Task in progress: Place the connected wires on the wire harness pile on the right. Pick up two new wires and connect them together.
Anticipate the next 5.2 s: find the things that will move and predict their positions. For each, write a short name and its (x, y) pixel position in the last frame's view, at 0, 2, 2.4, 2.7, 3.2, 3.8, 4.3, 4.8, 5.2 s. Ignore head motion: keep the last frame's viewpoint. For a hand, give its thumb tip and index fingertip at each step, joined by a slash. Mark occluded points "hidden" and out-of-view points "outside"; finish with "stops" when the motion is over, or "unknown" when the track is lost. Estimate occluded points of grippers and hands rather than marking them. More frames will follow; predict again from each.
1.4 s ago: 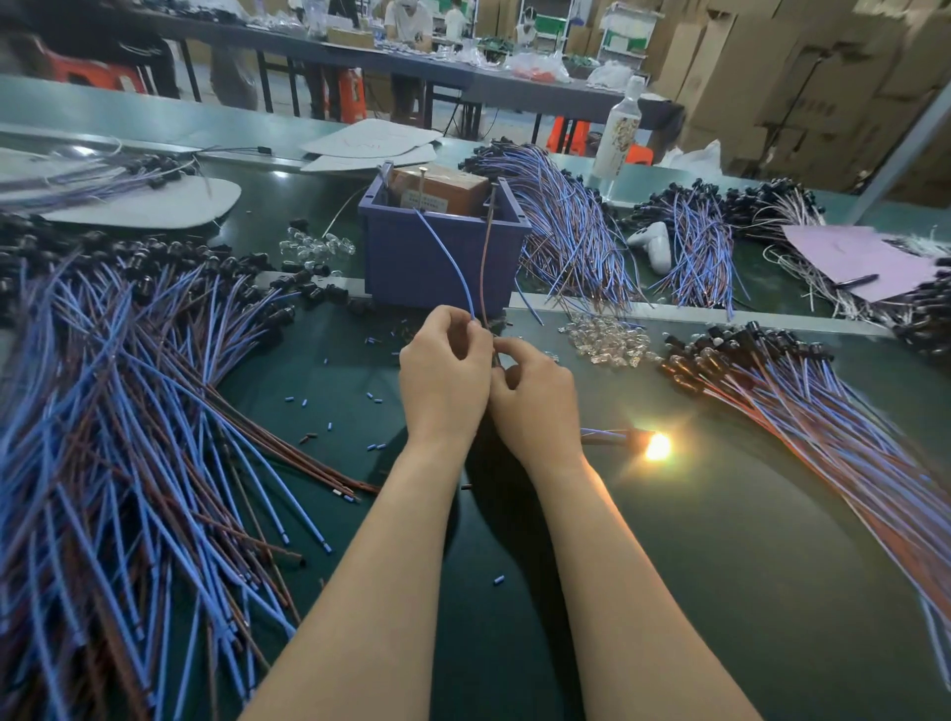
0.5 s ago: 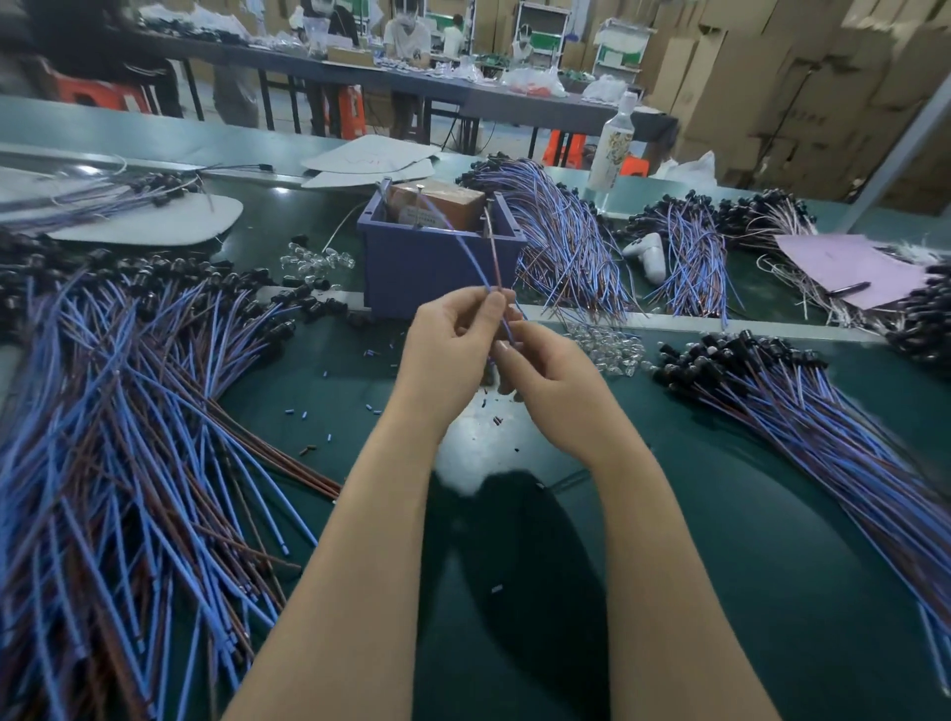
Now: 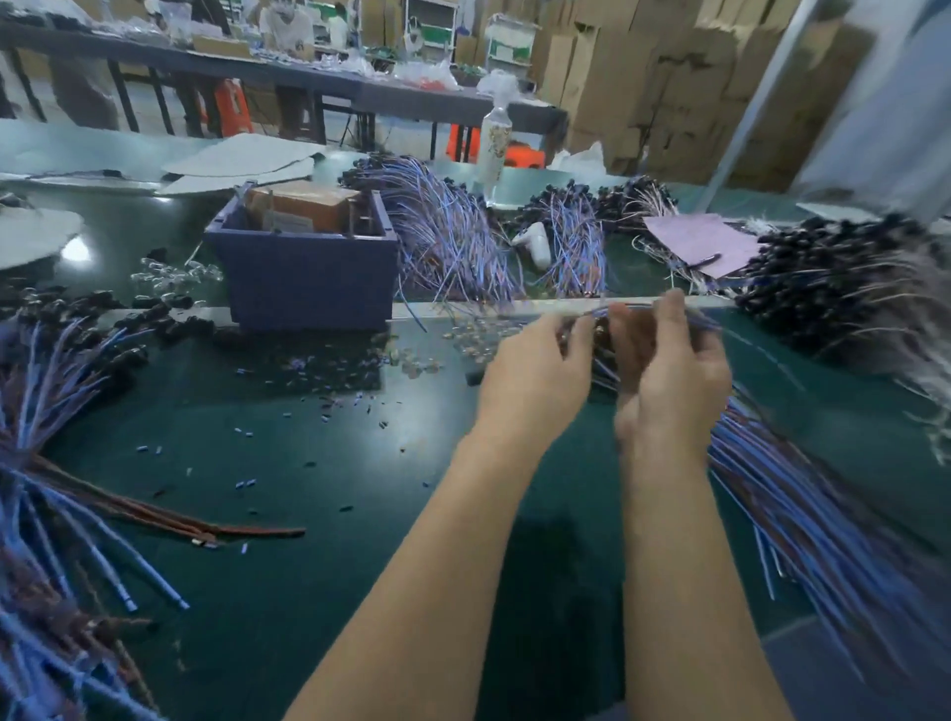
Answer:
blue and brown wire pair with black lamp socket: hidden (100, 388) (336, 331) (359, 354) (376, 398) (407, 354) (409, 342) (400, 363) (405, 432)
left hand: (580, 317)/(575, 329) (148, 285)/(141, 258) (281, 315)/(296, 366) (273, 358)/(241, 357) (308, 345)/(313, 346) (273, 344)/(280, 363) (315, 321)/(318, 346) (340, 349)/(321, 340) (339, 314)/(332, 308)
right hand: (666, 288)/(663, 302) (188, 398)/(181, 404) (438, 333)/(422, 338) (473, 353)/(467, 356) (346, 397)/(346, 386) (457, 342)/(451, 344) (458, 319)/(459, 322) (444, 355)/(434, 363) (347, 363)/(346, 358)

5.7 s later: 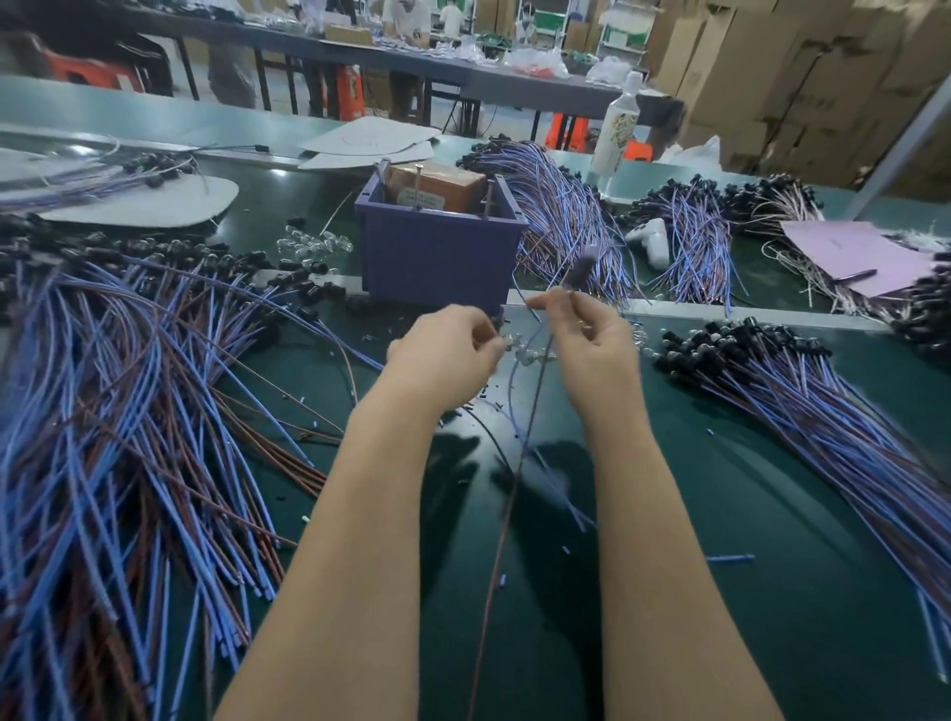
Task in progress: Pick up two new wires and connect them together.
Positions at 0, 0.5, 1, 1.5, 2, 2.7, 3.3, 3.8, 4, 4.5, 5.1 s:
blue and brown wire pair with black lamp socket: (523, 431) (530, 396) (538, 304) (589, 295) (605, 311) (627, 328) (612, 311) (659, 349) (602, 336) (487, 331) (488, 359)
left hand: (498, 337)/(497, 353) (559, 316)/(567, 365) (536, 306)/(542, 344) (520, 320)/(528, 342) (484, 327)/(488, 362) (446, 328)/(457, 344) (505, 342)/(501, 355) (435, 336)/(434, 345) (482, 336)/(471, 320) (431, 295)/(452, 302) (468, 318)/(477, 325)
right hand: (550, 286)/(524, 303) (671, 294)/(645, 290) (635, 298)/(602, 304) (586, 291)/(576, 285) (579, 308)/(582, 315) (609, 322)/(603, 326) (569, 319)/(562, 319) (624, 334)/(620, 337) (564, 319)/(559, 320) (465, 317)/(465, 358) (482, 334)/(469, 354)

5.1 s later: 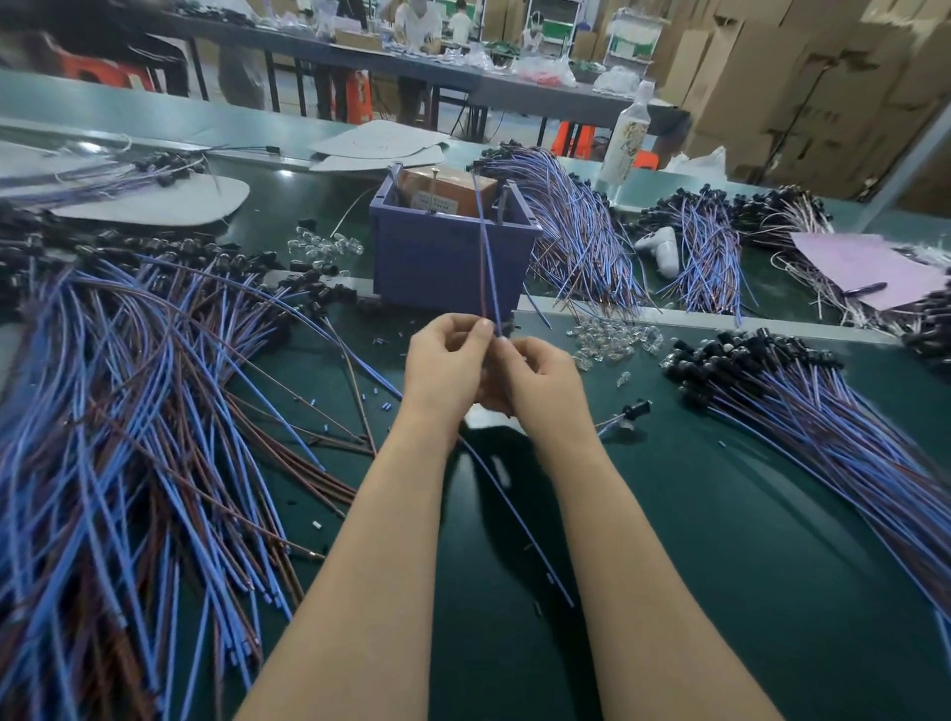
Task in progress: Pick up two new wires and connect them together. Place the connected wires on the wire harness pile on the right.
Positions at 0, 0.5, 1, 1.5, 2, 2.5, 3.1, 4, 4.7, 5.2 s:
blue and brown wire pair with black lamp socket: (501, 364) (495, 376) (492, 380) (492, 380) (509, 349) (856, 265) (892, 466) hidden hidden hidden
blue and brown wire pair with black lamp socket: hidden hidden hidden hidden hidden hidden hidden (367, 350) (469, 295) (491, 314)
left hand: (481, 323)/(490, 330) (460, 325)/(472, 329) (473, 330)/(479, 337) (477, 331)/(484, 334) (499, 312)/(518, 320) (799, 252)/(795, 300) (832, 389)/(814, 389) (358, 299)/(360, 290) (410, 306)/(423, 323) (479, 287)/(502, 306)
right hand: (495, 340)/(481, 360) (499, 350)/(497, 319) (489, 354)/(485, 332) (489, 355)/(483, 334) (505, 337)/(489, 336) outside/(905, 252) (885, 457)/(872, 440) (398, 395)/(402, 383) (531, 307)/(522, 307) (520, 342)/(517, 338)

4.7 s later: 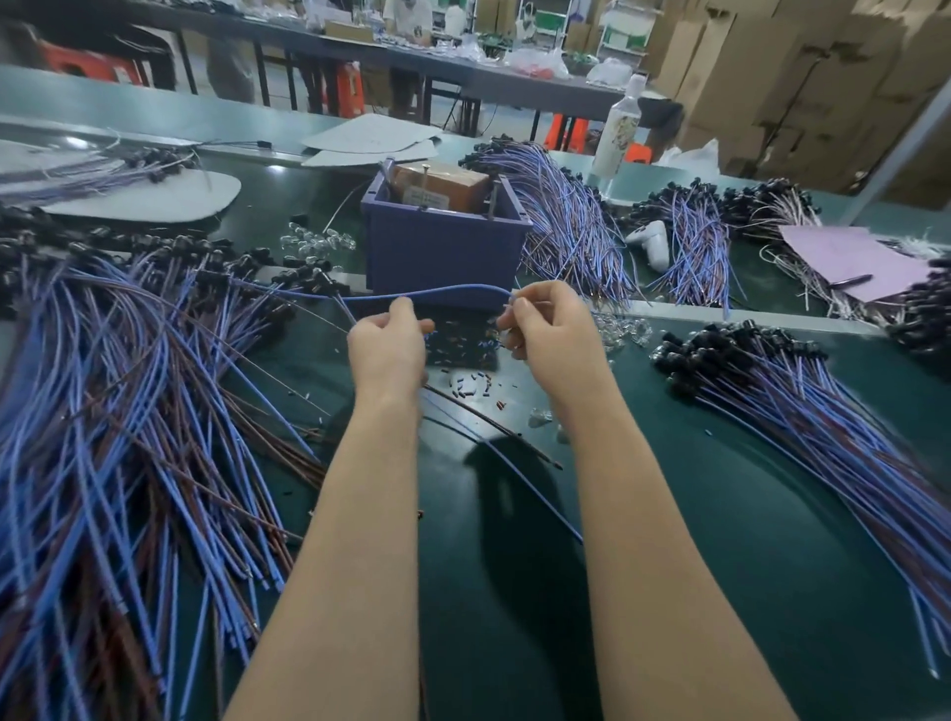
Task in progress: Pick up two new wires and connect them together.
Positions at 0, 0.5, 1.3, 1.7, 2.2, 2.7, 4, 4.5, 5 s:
blue and brown wire pair with black lamp socket: (461, 290) (482, 308) (469, 378) (497, 279) (564, 310) (572, 315) (488, 195) (524, 319) (505, 377)
left hand: (402, 301)/(415, 317) (470, 282)/(493, 301) (418, 329)/(408, 342) (398, 305)/(352, 297) (551, 306)/(551, 323) (526, 364)/(530, 391) (490, 168)/(515, 160) (481, 270)/(500, 275) (461, 312)/(472, 318)
right hand: (521, 301)/(512, 301) (511, 336)/(508, 331) (488, 386)/(498, 383) (576, 276)/(571, 290) (589, 285)/(591, 286) (563, 316)/(544, 313) (481, 311)/(452, 323) (537, 328)/(525, 346) (524, 330)/(514, 337)

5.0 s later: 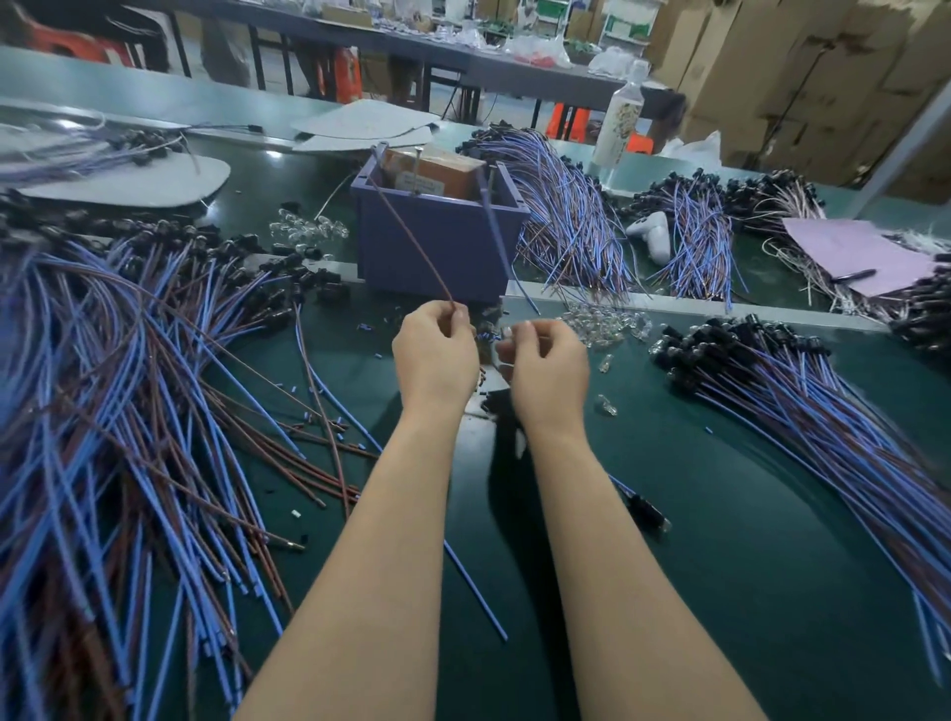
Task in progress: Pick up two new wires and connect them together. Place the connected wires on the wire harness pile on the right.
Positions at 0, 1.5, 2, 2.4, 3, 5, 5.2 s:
blue and brown wire pair with black lamp socket: (502, 372) (495, 380) (495, 380) (496, 381) (731, 252) hidden hidden
blue and brown wire pair with black lamp socket: (371, 453) (371, 453) (371, 453) (371, 453) (371, 453) (451, 329) (507, 306)
left hand: (457, 303)/(469, 310) (460, 309)/(474, 323) (467, 307)/(480, 317) (468, 305)/(485, 313) (756, 145)/(737, 153) (445, 218)/(454, 222) (517, 265)/(510, 318)
right hand: (522, 323)/(511, 330) (495, 352)/(493, 343) (496, 349)/(492, 344) (494, 349)/(491, 342) (738, 203)/(709, 233) (421, 332)/(409, 330) (503, 314)/(494, 313)

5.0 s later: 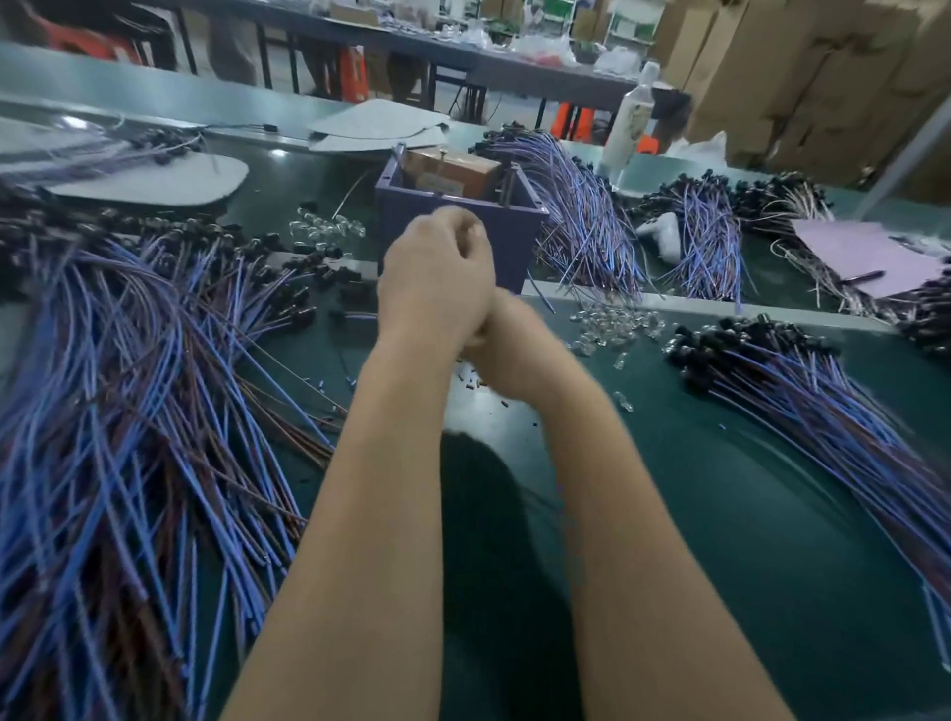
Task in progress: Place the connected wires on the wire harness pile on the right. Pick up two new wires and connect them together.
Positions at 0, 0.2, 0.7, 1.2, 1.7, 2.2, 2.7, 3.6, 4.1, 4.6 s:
blue and brown wire pair with black lamp socket: (483, 327) (536, 306) (634, 315) (642, 353) (633, 417) (638, 422) (557, 366) (528, 375) (544, 378) (536, 378)
left hand: (472, 220)/(478, 224) (540, 266)/(531, 318) (631, 289)/(638, 311) (469, 270)/(487, 259) (458, 285)/(486, 292) (458, 305)/(427, 280) (438, 285)/(451, 290) (478, 301)/(493, 302) (468, 303)/(487, 305) (469, 299)/(490, 302)
right hand: (444, 330)/(434, 329) (525, 313)/(516, 312) (625, 231)/(598, 230) (589, 336)/(561, 353) (519, 330)/(509, 341) (552, 318)/(534, 336) (521, 344)/(517, 350) (531, 327)/(523, 305) (567, 324)/(575, 291) (545, 323)/(541, 289)

